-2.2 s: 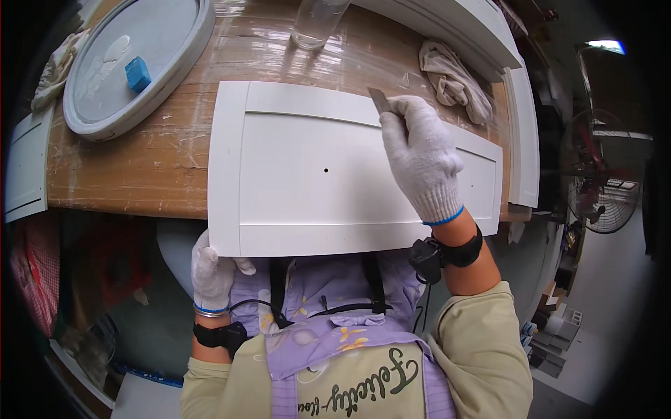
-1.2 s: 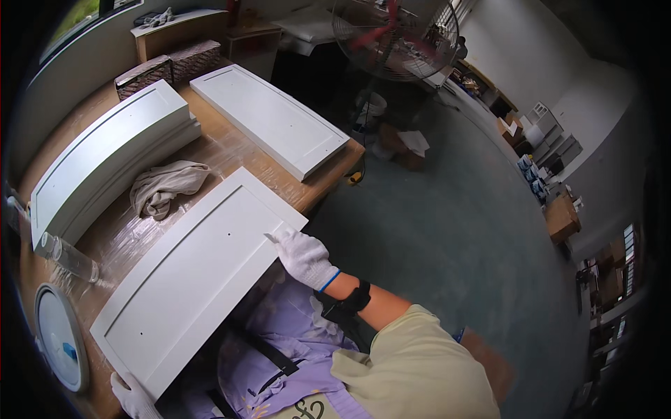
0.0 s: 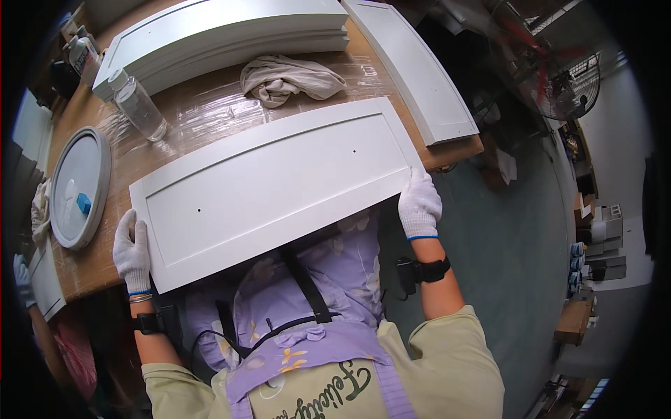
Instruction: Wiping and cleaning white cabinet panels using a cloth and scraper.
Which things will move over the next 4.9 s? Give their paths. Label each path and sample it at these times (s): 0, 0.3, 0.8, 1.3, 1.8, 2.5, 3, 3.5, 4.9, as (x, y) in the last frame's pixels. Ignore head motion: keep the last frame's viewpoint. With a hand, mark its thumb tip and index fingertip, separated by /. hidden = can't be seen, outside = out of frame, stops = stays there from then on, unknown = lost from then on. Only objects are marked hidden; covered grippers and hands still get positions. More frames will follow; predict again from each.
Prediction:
white cabinet panel: (281, 183) (284, 181) (279, 180) (260, 186) (255, 188) (255, 188) (261, 185) (251, 188) (249, 189)
metal scraper blade: (411, 172) (244, 249) (217, 258) (223, 254) (250, 253) (254, 246) (311, 204) (259, 212) (284, 214)
right hand: (409, 181)/(413, 175) (263, 259)/(246, 237) (248, 264)/(226, 239) (246, 268)/(225, 245) (277, 266)/(253, 240) (276, 263)/(253, 240) (314, 218)/(307, 192) (272, 228)/(257, 200) (298, 228)/(284, 205)

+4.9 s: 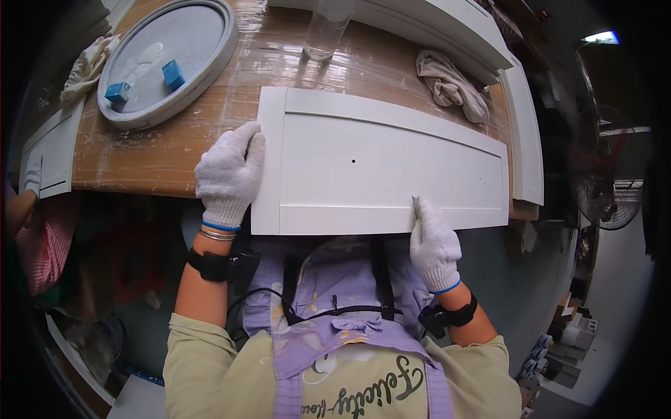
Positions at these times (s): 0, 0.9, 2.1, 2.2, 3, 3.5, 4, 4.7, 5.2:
white cabinet panel: (417, 171) (432, 173) (399, 165) (399, 165) (400, 166) (400, 165) (398, 165) hidden hidden
metal scraper blade: (415, 204) (475, 207) (481, 227) (480, 227) (479, 228) (480, 227) (477, 237) (480, 231) (478, 238)
left hand: (259, 136)/(254, 125) (387, 225)/(406, 190) (385, 218)/(417, 196) stops
right hand: (421, 222)/(421, 197) (477, 218)/(479, 212) (489, 235)/(484, 223) (489, 234)/(484, 223) (488, 237)/(483, 225) (488, 237)/(482, 226) (486, 243)/(480, 233) (487, 238)/(483, 228) (486, 244)/(481, 234)

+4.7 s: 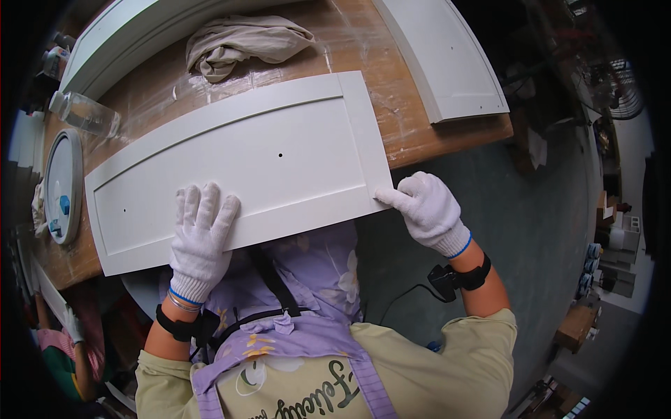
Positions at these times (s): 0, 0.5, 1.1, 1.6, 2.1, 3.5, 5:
white cabinet panel: hidden hidden (201, 176) (198, 177) (191, 192) stops
metal scraper blade: (377, 198) (377, 210) (318, 246) (442, 188) (344, 137) (346, 105) (346, 124)
right hand: (399, 204)/(381, 193) (399, 214)/(379, 203) (328, 252)/(308, 238) (448, 179)/(442, 174) (360, 141)/(348, 134) (369, 108)/(349, 99) (374, 127)/(351, 117)

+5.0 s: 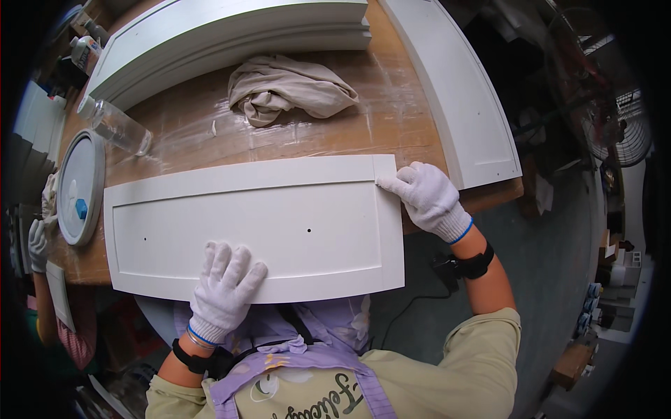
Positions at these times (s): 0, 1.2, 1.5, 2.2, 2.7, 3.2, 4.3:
metal scraper blade: (379, 184) (381, 205) (377, 235) (381, 255) (389, 228) (385, 260) (401, 282)
right hand: (403, 189)/(385, 178) (402, 210)/(382, 200) (397, 238)/(378, 230) (402, 256)/(381, 247) (409, 237)/(392, 221) (406, 265)/(387, 255) (416, 289)/(403, 274)

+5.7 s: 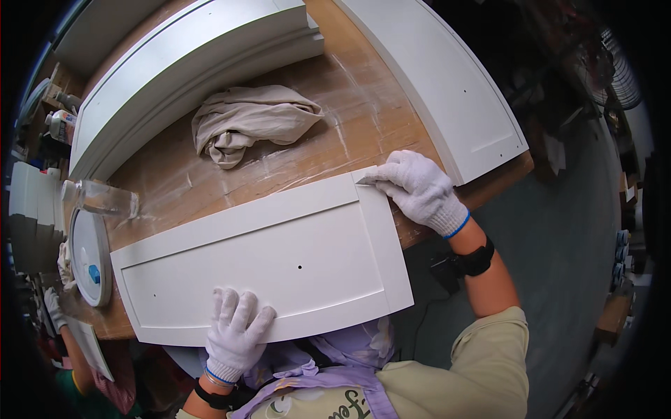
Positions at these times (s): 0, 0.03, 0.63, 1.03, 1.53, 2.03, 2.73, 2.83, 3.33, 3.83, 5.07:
white cabinet panel: (224, 277) (224, 277) (225, 275) (226, 275) (223, 273) (225, 271) (225, 271) (225, 271) (225, 271) (223, 263) hidden
metal scraper blade: (368, 181) (365, 174) (372, 164) (374, 164) (405, 314) (371, 310) (253, 350) (249, 354) (350, 302) (383, 259) (334, 266)
left hand: (260, 327)/(268, 313) (261, 327)/(268, 313) (261, 325)/(270, 310) (260, 326)/(268, 311) (255, 323)/(266, 306) (296, 346)/(303, 326) (244, 366)/(244, 347) (239, 361)/(246, 350) (220, 352)/(225, 337) (179, 316)/(193, 299) unknown
right hand: (379, 183)/(371, 176) (376, 176)/(369, 170) (380, 163)/(374, 155) (381, 166)/(374, 157) (429, 312)/(413, 310) (377, 319)/(365, 295) (264, 360)/(263, 347) (260, 363)/(260, 351) (352, 304)/(346, 301) (383, 256)/(379, 256) (333, 280)/(331, 275)

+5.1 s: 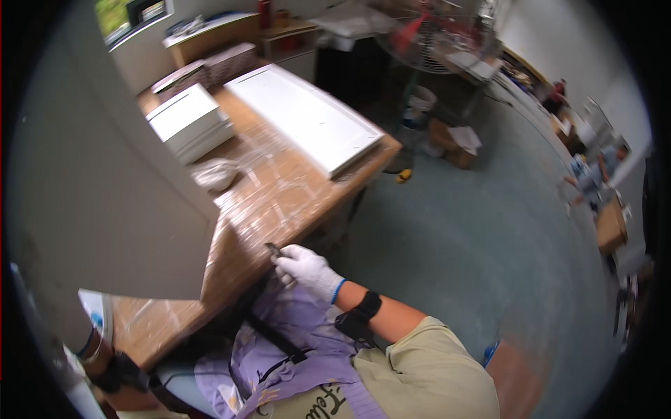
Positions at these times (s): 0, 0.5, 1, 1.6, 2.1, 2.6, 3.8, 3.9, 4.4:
white cabinet panel: hidden (104, 187) (104, 191) (114, 185) (118, 183) (116, 180) hidden hidden hidden
metal scraper blade: (275, 251) hidden hidden (228, 230) (230, 233) hidden hidden hidden hidden
right hand: (277, 261)/(276, 260) (236, 260)/(233, 256) (237, 310)/(236, 306) (244, 240)/(235, 231) (243, 242)/(235, 233) (237, 251)/(228, 243) (230, 281)/(223, 273) (229, 284)/(222, 275) (228, 291)/(218, 281)

